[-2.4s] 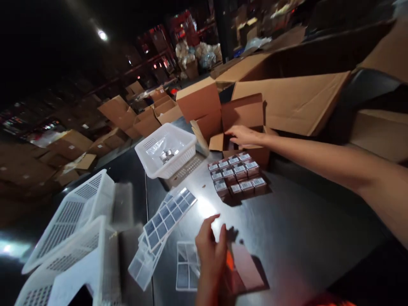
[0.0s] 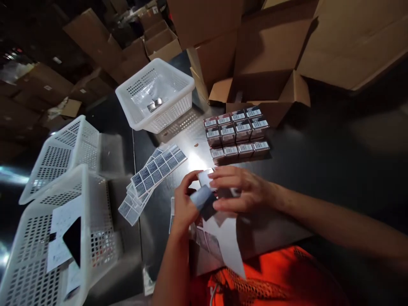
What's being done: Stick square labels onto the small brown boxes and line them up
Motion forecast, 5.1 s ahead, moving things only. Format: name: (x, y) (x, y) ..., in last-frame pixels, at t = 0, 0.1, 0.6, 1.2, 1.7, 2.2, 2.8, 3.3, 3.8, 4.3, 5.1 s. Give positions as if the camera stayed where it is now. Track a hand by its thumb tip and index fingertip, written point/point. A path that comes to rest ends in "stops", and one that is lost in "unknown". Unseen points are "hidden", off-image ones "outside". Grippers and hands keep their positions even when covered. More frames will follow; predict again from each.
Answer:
small brown box: (207, 184) (210, 184) (216, 182) (215, 183) (216, 183) (216, 183) (216, 183) (216, 183) (216, 182) (215, 182) (186, 171)
white backing sheet with square labels: (214, 236) (214, 228) (213, 221) (212, 216) (212, 216) (213, 216) (213, 216) (213, 215) (213, 215) (213, 217) (193, 212)
left hand: (212, 189)/(202, 172) (212, 189)/(201, 173) (215, 190)/(207, 174) (213, 190)/(207, 175) (212, 190)/(207, 175) (214, 190)/(207, 175) (213, 191)/(208, 175) (213, 191)/(207, 175) (213, 191)/(208, 175) (212, 190)/(202, 175) (191, 176)/(176, 168)
right hand: (224, 207)/(222, 209) (227, 198)/(224, 195) (228, 175)/(223, 166) (222, 178)/(227, 158) (222, 178)/(228, 159) (221, 177)/(228, 160) (222, 177)/(228, 160) (221, 177)/(228, 161) (221, 178)/(228, 160) (218, 179)/(222, 161) (215, 208)/(212, 209)

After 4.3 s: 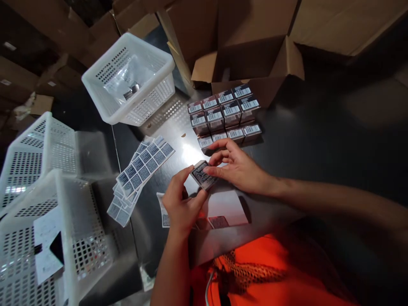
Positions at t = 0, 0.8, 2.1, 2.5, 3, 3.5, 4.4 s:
small brown box: (203, 175) (172, 166) (207, 178) (207, 178) (207, 178) (207, 178) (278, 35)
white backing sheet with square labels: (205, 211) (182, 210) (216, 223) (215, 223) (215, 223) (215, 222) (218, 227)
left hand: (202, 183)/(190, 169) (179, 171)/(161, 164) (207, 190)/(196, 172) (206, 190)/(196, 171) (207, 189)/(196, 172) (206, 190)/(196, 172) (208, 186)/(195, 164)
right hand: (206, 172)/(209, 151) (205, 204)/(202, 204) (210, 174)/(220, 148) (211, 173)/(220, 149) (210, 172)/(222, 149) (210, 173)/(222, 149) (272, 64)/(279, 24)

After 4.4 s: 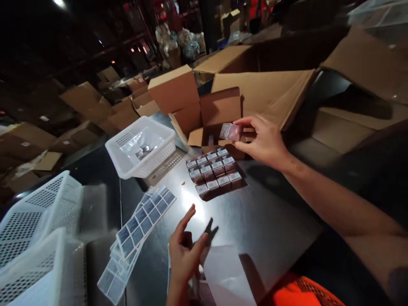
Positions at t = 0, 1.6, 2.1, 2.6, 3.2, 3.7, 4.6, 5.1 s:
small brown box: (196, 175) (196, 175) (196, 175) (196, 175) (196, 175) (196, 175) (195, 219) (207, 220)
white backing sheet with square labels: (219, 274) (221, 261) (216, 261) (210, 260) (199, 252) (200, 254) (225, 289) (227, 269)
left hand: (206, 230)/(194, 209) (205, 225)/(200, 215) unknown
right hand: (231, 144)/(229, 128) (212, 136)/(217, 140) unknown

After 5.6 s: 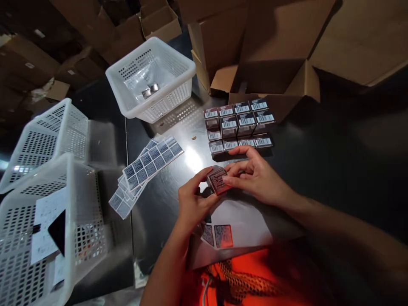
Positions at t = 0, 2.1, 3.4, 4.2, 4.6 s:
white backing sheet with square labels: (229, 224) (220, 230) (231, 230) stops
right hand: (223, 180)/(230, 156) (209, 172)/(216, 154) (224, 180)/(235, 160) stops

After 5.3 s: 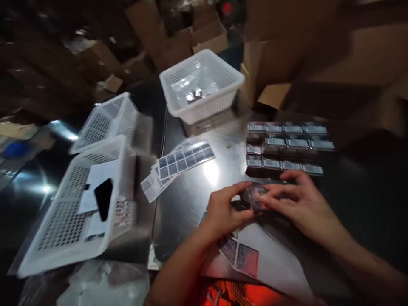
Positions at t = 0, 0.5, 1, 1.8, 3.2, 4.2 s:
small brown box: (255, 198) (243, 186) (232, 175) (220, 172) (259, 197) (259, 197)
white backing sheet with square labels: (255, 255) (245, 239) (237, 225) (235, 214) (267, 240) (267, 240)

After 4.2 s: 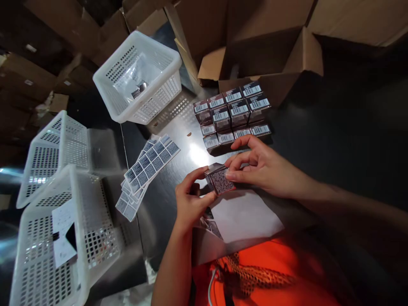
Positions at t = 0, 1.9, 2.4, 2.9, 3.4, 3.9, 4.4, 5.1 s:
small brown box: (221, 118) (221, 118) (221, 118) (221, 118) (221, 118) (221, 118) (202, 177) (214, 182)
white backing sheet with square labels: (237, 216) hidden hidden (208, 197) (208, 204) (223, 200) (207, 245) (215, 242)
left hand: (218, 189)/(207, 170) (225, 202)/(214, 164) unknown

